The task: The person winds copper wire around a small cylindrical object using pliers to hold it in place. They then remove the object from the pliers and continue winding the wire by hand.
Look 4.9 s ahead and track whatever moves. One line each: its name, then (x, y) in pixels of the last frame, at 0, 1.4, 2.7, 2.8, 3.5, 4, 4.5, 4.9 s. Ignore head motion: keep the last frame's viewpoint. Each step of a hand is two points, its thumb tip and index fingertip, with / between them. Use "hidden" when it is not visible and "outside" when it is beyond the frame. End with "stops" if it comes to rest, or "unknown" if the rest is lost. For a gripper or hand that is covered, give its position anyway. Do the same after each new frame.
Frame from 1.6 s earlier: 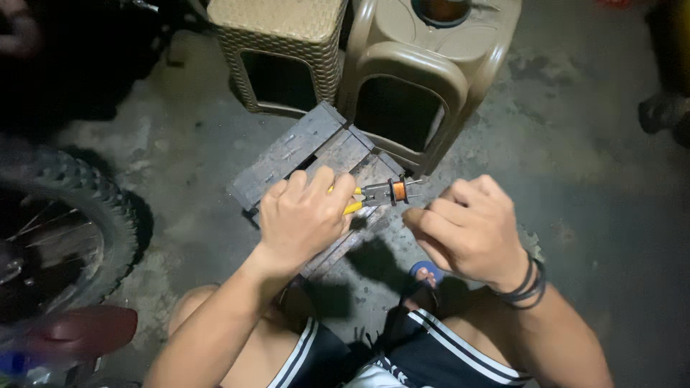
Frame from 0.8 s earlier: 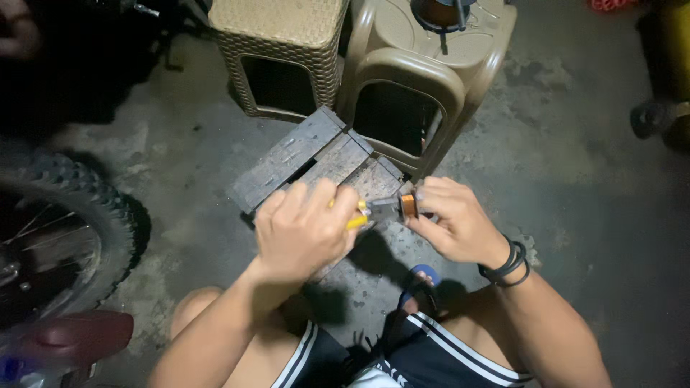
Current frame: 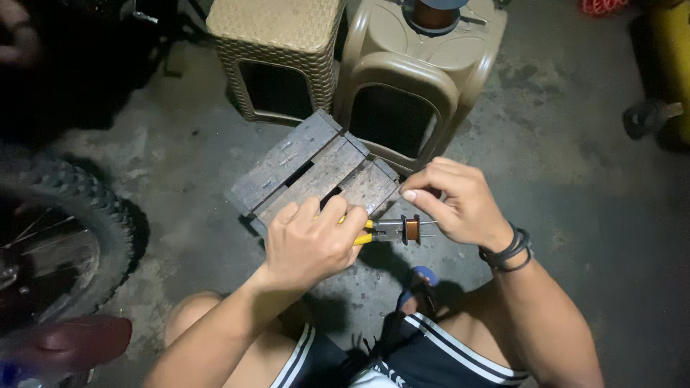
yellow-handled pliers: (374, 231) (359, 193) (383, 246) (384, 246) (379, 231) (366, 184) (385, 229) (371, 197)
small black bobbin with copper winding: (411, 230) (391, 186) (419, 249) (419, 247) (417, 230) (398, 175) (425, 231) (408, 187)
thin copper wire strand: (406, 200) (395, 212) (425, 200) (426, 198) hidden hidden (423, 205) (421, 205)
left hand: (356, 221)/(345, 222) (343, 191)/(330, 191) (366, 235)/(360, 231) (367, 234)/(361, 232) (364, 224)/(354, 220) (353, 184)/(345, 184) (372, 221)/(366, 219) (357, 195)/(347, 196)
right hand: (405, 189)/(399, 195) (396, 220)/(399, 221) (432, 182)/(428, 184) (437, 180)/(433, 182) (410, 191)/(402, 193) (413, 223)/(406, 221) (427, 197)/(419, 197) (401, 214)/(405, 219)

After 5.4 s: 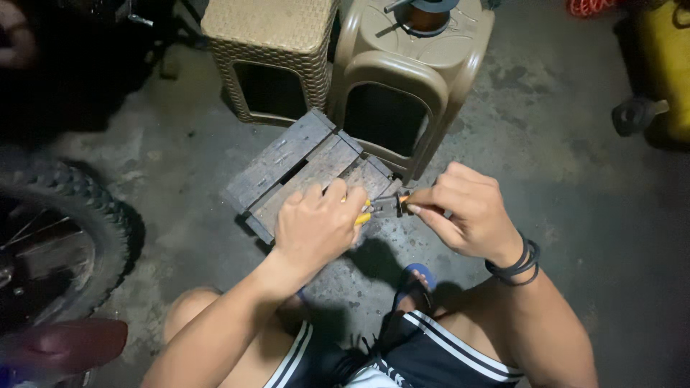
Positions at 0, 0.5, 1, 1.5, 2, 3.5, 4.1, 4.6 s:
yellow-handled pliers: (372, 209) (378, 226) (370, 182) (377, 194) (381, 224) (376, 228) (367, 193) (369, 183)
small black bobbin with copper winding: (404, 203) (413, 226) (406, 172) (406, 187) (416, 224) (412, 232) (395, 183) (394, 167)
thin copper wire strand: (410, 197) (408, 197) hidden hidden hidden (408, 211) (411, 163) (413, 131)
left hand: (354, 207)/(347, 206) (359, 218)/(355, 217) (350, 177)/(346, 185) (359, 189)/(352, 193) (363, 211)/(354, 213) (378, 222)/(356, 216) (363, 192)/(353, 189) (384, 187)/(381, 146)
right hand: (411, 202)/(407, 205) (404, 189)/(401, 190) (401, 192)/(406, 199) (412, 203)/(409, 202) (418, 197)/(411, 200) (409, 201)/(404, 206) (401, 188)/(399, 188) (401, 178)/(399, 177)

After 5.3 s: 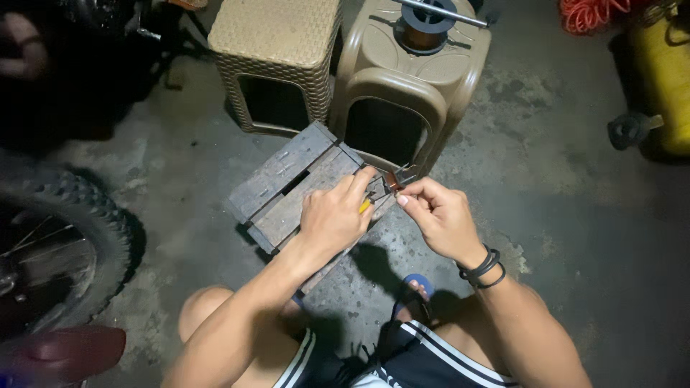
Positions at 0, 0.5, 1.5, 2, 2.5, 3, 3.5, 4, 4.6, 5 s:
yellow-handled pliers: (371, 196) (373, 195) (370, 188) (372, 188) (370, 187) (366, 184) (370, 181) stops
small black bobbin with copper winding: (391, 181) (392, 180) (387, 175) (388, 176) (385, 173) (386, 173) (393, 168) (397, 170) (399, 169) (400, 166)
left hand: (371, 207)/(376, 169) (378, 203)/(384, 162) (378, 196)/(379, 153) (386, 197)/(383, 155) (368, 200)/(381, 154) (365, 195)/(379, 152) (362, 174)/(383, 145) (390, 182)/(388, 146) (371, 175)/(394, 148) (361, 174)/(397, 146)
right hand: (402, 198)/(400, 196) (404, 199)/(400, 196) (400, 186)/(392, 176) (405, 188)/(400, 183) (406, 196)/(394, 185) (405, 197)/(391, 178) (402, 187)/(394, 172) (404, 183)/(401, 174) (401, 180)/(399, 174) (404, 176)/(404, 171)

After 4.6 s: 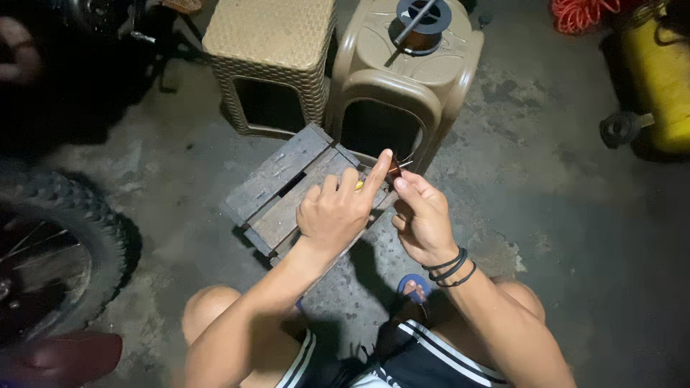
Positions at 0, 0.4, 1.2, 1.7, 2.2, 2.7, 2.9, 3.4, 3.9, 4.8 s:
yellow-handled pliers: (368, 185) (370, 182) (370, 182) (371, 187) (336, 196) (312, 196) (313, 197) (292, 213) stops
small black bobbin with copper winding: (394, 172) (395, 169) (398, 171) (404, 169) (442, 159) (442, 162) (447, 161) (425, 179) (409, 188) (392, 189)
left hand: (366, 178)/(389, 151) (356, 178)/(391, 149) (357, 181)/(394, 153) (359, 184)/(397, 154) (341, 210)/(339, 200) (319, 204)/(309, 190) (318, 203)/(306, 190) (404, 206)/(393, 171) (401, 200)/(402, 158) (384, 193)/(391, 175)
right hand: (396, 182)/(394, 177) (399, 179)/(399, 173) (400, 178)/(399, 172) (408, 178)/(407, 169) (441, 169)/(441, 160) (441, 173)/(442, 163) (445, 175)/(447, 164) (429, 187)/(428, 173) (415, 198)/(409, 184) (403, 200)/(397, 194)

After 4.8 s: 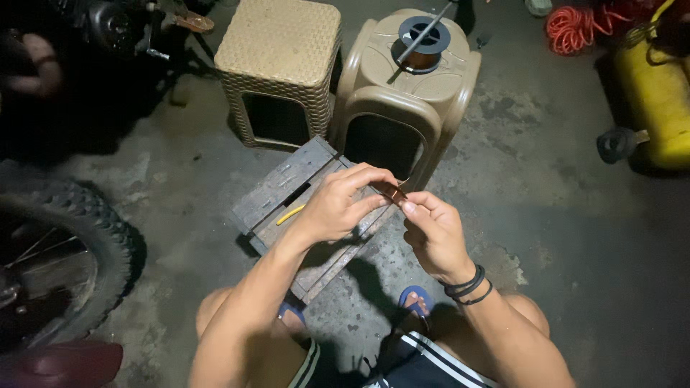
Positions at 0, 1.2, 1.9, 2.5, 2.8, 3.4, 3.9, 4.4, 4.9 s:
small black bobbin with copper winding: (396, 195) (394, 197) (391, 193) (392, 201) (395, 201) (419, 196) (444, 187) (452, 173) (459, 167)
thin copper wire strand: (405, 181) (406, 185) (401, 199) (412, 192) (418, 188) (430, 180) (449, 169) (466, 158) (473, 140)
left hand: (388, 199)/(395, 181) (385, 200)/(396, 187) (382, 196)/(397, 181) (386, 205)/(387, 194) (389, 206)/(393, 199) (354, 206)/(354, 193) (306, 313)/(313, 306) (295, 184)/(294, 179) (324, 170)/(324, 166)
right hand: (406, 207)/(400, 201) (403, 207)/(399, 199) (407, 208)/(403, 203) (405, 204)/(401, 201) (409, 201)/(402, 197) (439, 195)/(433, 191) (461, 191)/(459, 189) (470, 175)/(467, 171) (475, 172)/(472, 167)

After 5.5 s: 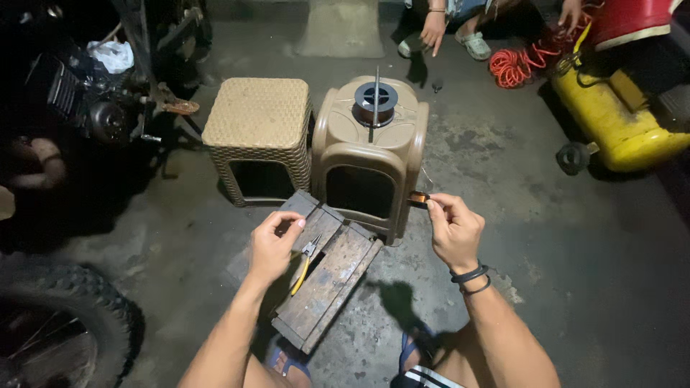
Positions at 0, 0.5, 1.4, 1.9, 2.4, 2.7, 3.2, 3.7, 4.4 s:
small black bobbin with copper winding: (418, 199) (421, 198) (415, 201) (416, 203) (415, 203) (415, 203) (416, 203) (421, 206) (419, 220)
right hand: (433, 202)/(430, 199) (436, 201)/(433, 198) (430, 205)/(427, 202) (431, 205)/(426, 202) (431, 206)/(428, 203) (431, 206)/(428, 203) (432, 206)/(428, 202) (438, 207)/(434, 204) (436, 215)/(432, 214)

